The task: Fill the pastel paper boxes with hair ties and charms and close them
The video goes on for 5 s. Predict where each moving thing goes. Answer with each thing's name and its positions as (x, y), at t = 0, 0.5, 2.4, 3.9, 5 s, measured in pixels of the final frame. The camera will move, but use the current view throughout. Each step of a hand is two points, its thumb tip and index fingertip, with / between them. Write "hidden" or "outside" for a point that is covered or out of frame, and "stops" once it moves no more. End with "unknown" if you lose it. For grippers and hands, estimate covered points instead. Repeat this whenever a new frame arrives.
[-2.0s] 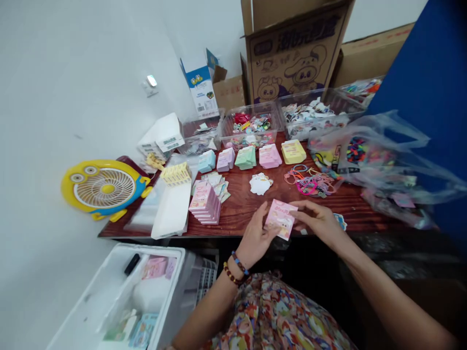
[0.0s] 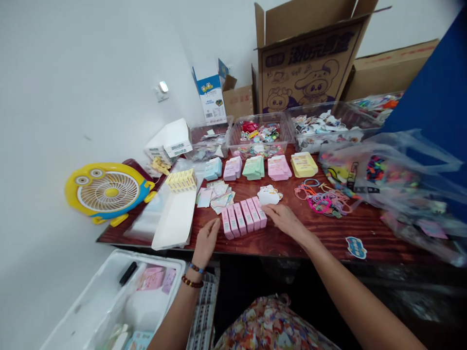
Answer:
pink paper box: (259, 212) (215, 197) hidden hidden hidden
stack of pink paper boxes: (242, 218) (201, 202) (178, 186) stops
left hand: (221, 220)/(223, 218) (183, 207)/(188, 206) (173, 231)/(173, 221) (254, 200)/(252, 189) (256, 227)/(256, 222)
right hand: (262, 208)/(259, 215) (217, 204)/(221, 208) (202, 187)/(200, 190) (263, 158)/(257, 152) (274, 244)/(267, 238)

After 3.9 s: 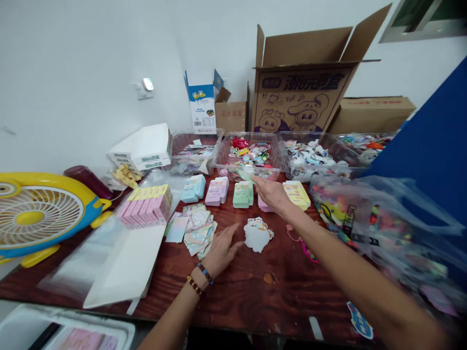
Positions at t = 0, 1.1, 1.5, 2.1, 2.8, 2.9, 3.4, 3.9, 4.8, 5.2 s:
green paper box: hidden hidden (262, 294) outside outside outside outside outside outside outside
left hand: (242, 242)/(241, 225) (244, 291)/(244, 278) (236, 291)/(256, 290) (257, 337)/(274, 315) outside/(270, 305) outside/(268, 306) outside/(275, 328) outside/(267, 333) outside/(266, 312) (250, 336)/(249, 299)
right hand: (258, 189)/(251, 180) (264, 312)/(256, 302) (284, 335)/(267, 318) (271, 335)/(281, 328) (289, 334)/(283, 320) (293, 332)/(290, 305) (295, 334)/(285, 325) (288, 341)/(281, 333) (290, 344)/(272, 321) (268, 313)/(262, 305)

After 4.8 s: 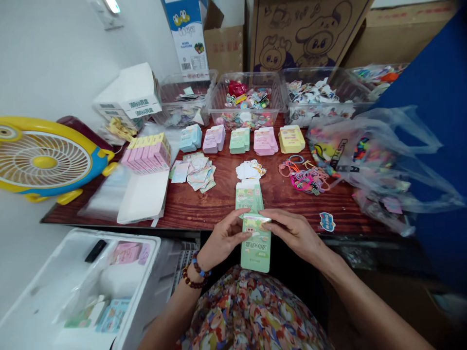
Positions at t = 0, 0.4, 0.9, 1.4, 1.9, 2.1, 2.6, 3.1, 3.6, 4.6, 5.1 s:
green paper box: (256, 242) (247, 237) (190, 207) (197, 202) (212, 197) (220, 198) (232, 200) (231, 200) (237, 199) (292, 198) (284, 194)
pastel paper card: hidden hidden hidden (205, 175) (219, 168) (226, 183) (241, 190) (240, 188) hidden hidden hidden
pink hair tie: hidden hidden hidden hidden hidden hidden hidden hidden (298, 178) (303, 192) (289, 190)
left hand: (252, 234)/(252, 212) (238, 223)/(240, 207) (209, 208)/(182, 192) (206, 209)/(190, 195) (214, 210)/(202, 193) (223, 210)/(211, 190) (231, 216)/(222, 189) (232, 215)/(224, 189) (241, 211)/(231, 189) (290, 214)/(285, 188) (280, 209)/(274, 186)
right hand: (267, 224)/(256, 215) (253, 211)/(249, 209) (203, 184)/(205, 188) (208, 166)/(210, 165) (227, 167)/(232, 164) (236, 181)/(240, 181) (249, 189)/(252, 191) (251, 199)/(242, 198) (300, 185)/(294, 183) (312, 186)/(306, 186) (306, 183)/(304, 183)

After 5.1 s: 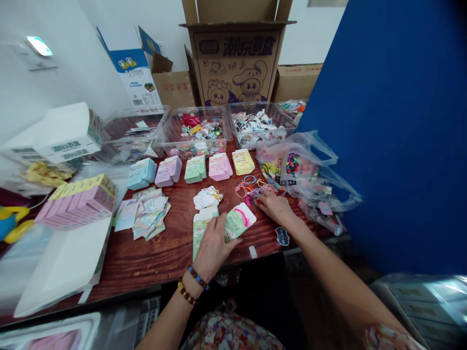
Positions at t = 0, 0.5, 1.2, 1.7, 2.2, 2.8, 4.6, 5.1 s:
green paper box: (239, 221) (236, 220) (239, 222) (242, 225) (246, 227) (248, 222) (231, 289) (228, 299)
small charm: hidden hidden hidden hidden (298, 169) (253, 214) hidden hidden
left hand: (237, 238)/(228, 214) (234, 237)/(227, 213) (241, 235)/(232, 213) (243, 239)/(235, 215) (246, 241)/(238, 216) (252, 238)/(240, 214) (222, 277)/(221, 259) (222, 286)/(216, 268)
right hand: (259, 204)/(258, 203) (258, 202)/(257, 205) (295, 173)/(289, 175) (292, 173)/(289, 175) (299, 169)/(297, 172) (260, 212)/(254, 213) (237, 258)/(230, 255) (233, 270)/(225, 262)

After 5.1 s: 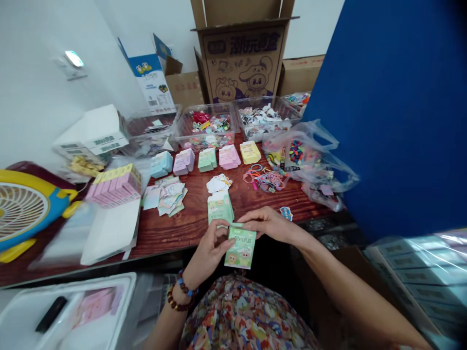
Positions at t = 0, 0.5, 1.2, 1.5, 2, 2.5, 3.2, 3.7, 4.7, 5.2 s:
green paper box: (240, 247) (234, 247) (236, 247) (234, 248) (185, 224) (182, 223) (185, 213) stops
green paper box: hidden hidden hidden hidden (218, 216) (218, 216) (214, 213) (214, 222) (232, 234) (234, 236)
left hand: (235, 239)/(230, 229) (229, 238)/(225, 227) (231, 238)/(232, 224) (230, 238)/(232, 227) (193, 231)/(174, 215) (186, 229)/(173, 216) (201, 212)/(196, 200) (224, 216)/(225, 208) (231, 228)/(230, 210) (233, 232)/(229, 214)
right hand: (243, 227)/(237, 225) (240, 227)/(230, 226) (244, 235)/(236, 230) (243, 234)/(237, 231) (211, 211)/(208, 208) (196, 193)/(196, 196) (219, 201)/(223, 199) (218, 206)/(231, 205) (240, 212)/(239, 218) (240, 205)/(240, 212)

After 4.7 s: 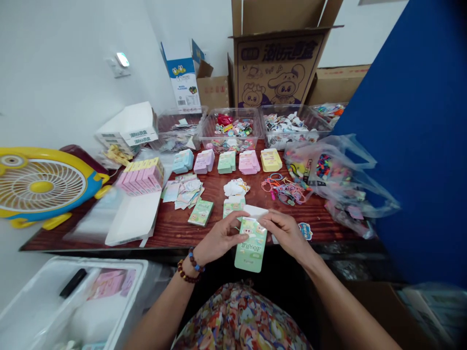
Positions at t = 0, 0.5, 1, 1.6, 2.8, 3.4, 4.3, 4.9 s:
green paper box: (251, 243) (254, 247) (249, 247) (241, 246) (174, 219) (196, 216) (201, 215) (227, 215)
pastel paper card: hidden hidden hidden hidden (195, 190) (201, 208) hidden hidden
small white sticker: hidden hidden hidden hidden hidden hidden (230, 187) (230, 199)
left hand: (250, 237)/(250, 218) (252, 241)/(249, 222) (248, 242)/(241, 222) (242, 242)/(243, 225) (189, 226)/(172, 213) (205, 229)/(190, 211) (209, 228)/(195, 209) (230, 228)/(220, 207)
right hand: (261, 222)/(258, 228) (262, 215)/(260, 222) (258, 224)/(247, 222) (251, 231)/(245, 229) (197, 183)/(202, 183) (202, 206)/(208, 207) (231, 186)/(231, 185) (229, 205)/(229, 209)

